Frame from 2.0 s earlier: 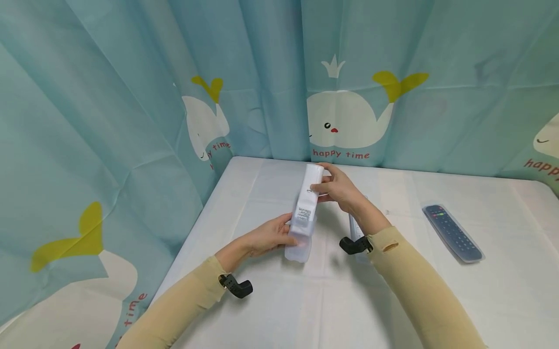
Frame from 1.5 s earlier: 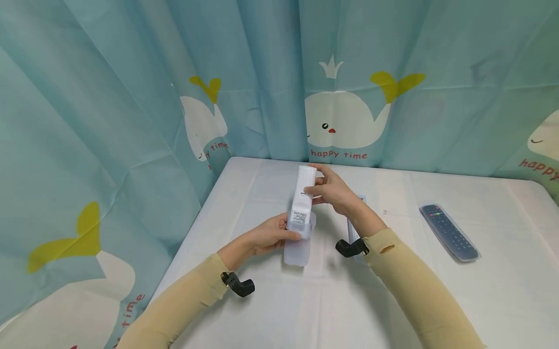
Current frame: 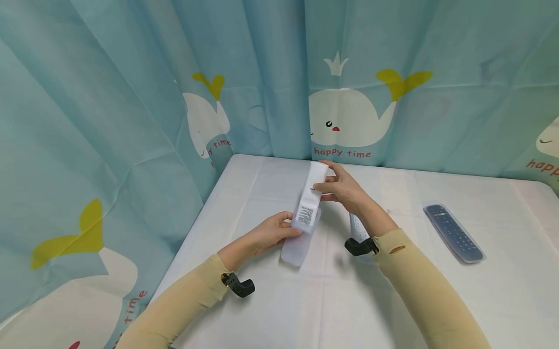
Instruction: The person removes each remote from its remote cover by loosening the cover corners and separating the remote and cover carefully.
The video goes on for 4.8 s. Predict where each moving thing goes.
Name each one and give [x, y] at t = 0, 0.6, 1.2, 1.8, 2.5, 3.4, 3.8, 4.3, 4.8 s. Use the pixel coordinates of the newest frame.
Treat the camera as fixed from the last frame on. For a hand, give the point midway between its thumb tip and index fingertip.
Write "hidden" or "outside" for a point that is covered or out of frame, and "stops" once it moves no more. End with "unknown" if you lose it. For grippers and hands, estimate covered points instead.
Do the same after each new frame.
small white remote: [311, 197] [311, 196] [312, 196] [311, 195] [331, 171] [322, 174] [308, 181] [295, 193] [288, 203]
translucent silicone remote cover: [299, 238] [297, 240] [295, 247] [293, 247] [292, 242] [278, 233] [267, 230] [255, 222] [250, 220]
left hand: [301, 227] [300, 225] [301, 230] [298, 223] [293, 226] [276, 217] [265, 212] [252, 206] [247, 205]
right hand: [317, 174] [318, 174] [318, 173] [319, 179] [340, 159] [327, 170] [312, 185] [298, 193] [293, 207]

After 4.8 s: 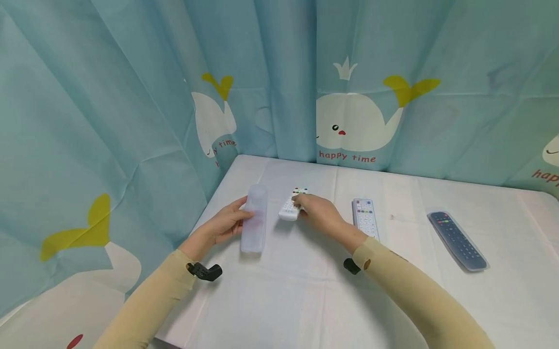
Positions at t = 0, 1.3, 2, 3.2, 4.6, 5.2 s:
small white remote: [293, 205] [294, 216] stops
translucent silicone remote cover: [254, 220] [256, 216] [261, 211] stops
left hand: [251, 205] [252, 199] [260, 195] [264, 195] [265, 181] [309, 190]
right hand: [297, 209] [297, 224] [315, 213] [365, 209] [385, 208] [393, 203]

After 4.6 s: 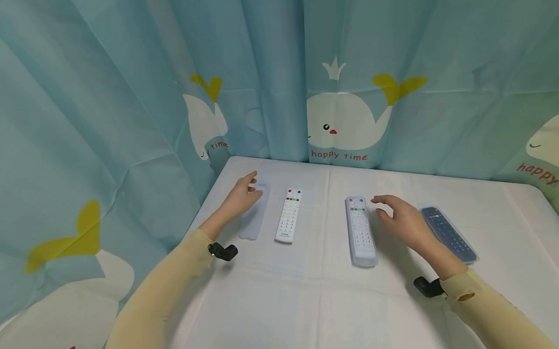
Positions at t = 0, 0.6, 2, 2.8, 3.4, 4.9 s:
large white remote in translucent cover: [361, 231] [361, 231] [361, 231] [361, 231] [360, 230] [355, 200]
left hand: [258, 181] [302, 190] [345, 223] [357, 228] [353, 224] [349, 196]
right hand: [377, 205] [385, 200] [373, 221] [369, 227] [368, 224] [362, 197]

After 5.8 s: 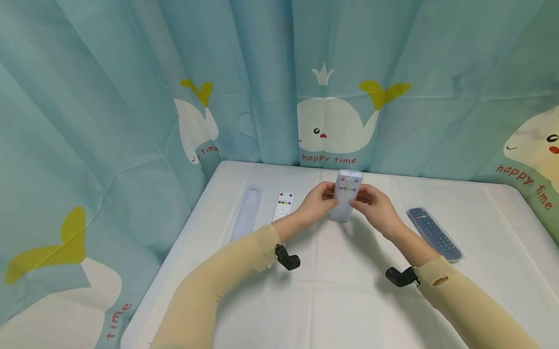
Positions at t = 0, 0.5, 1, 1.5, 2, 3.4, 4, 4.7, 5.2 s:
large white remote in translucent cover: [345, 196] [346, 197] [345, 204] [344, 218] [341, 230] [339, 245] [338, 244] [340, 230] [341, 221]
left hand: [339, 194] [339, 197] [336, 200] [339, 211] [333, 222] [336, 236] [335, 233] [337, 216] [337, 211]
right hand: [351, 196] [350, 198] [349, 206] [346, 221] [345, 229] [348, 234] [347, 232] [347, 219] [349, 213]

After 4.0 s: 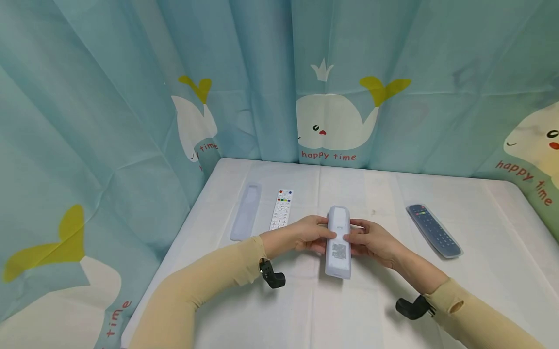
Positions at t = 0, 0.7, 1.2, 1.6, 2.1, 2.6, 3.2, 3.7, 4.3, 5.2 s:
large white remote in translucent cover: [338, 241] [339, 227] [341, 218] [342, 212] [344, 206] [344, 206] [344, 206] [344, 206] [344, 207] [344, 210]
left hand: [334, 231] [336, 213] [337, 208] [338, 203] [339, 198] [340, 198] stops
right hand: [347, 229] [347, 217] [349, 210] [349, 206] [352, 201] [353, 202] [358, 185] [358, 179] [360, 178] [352, 188]

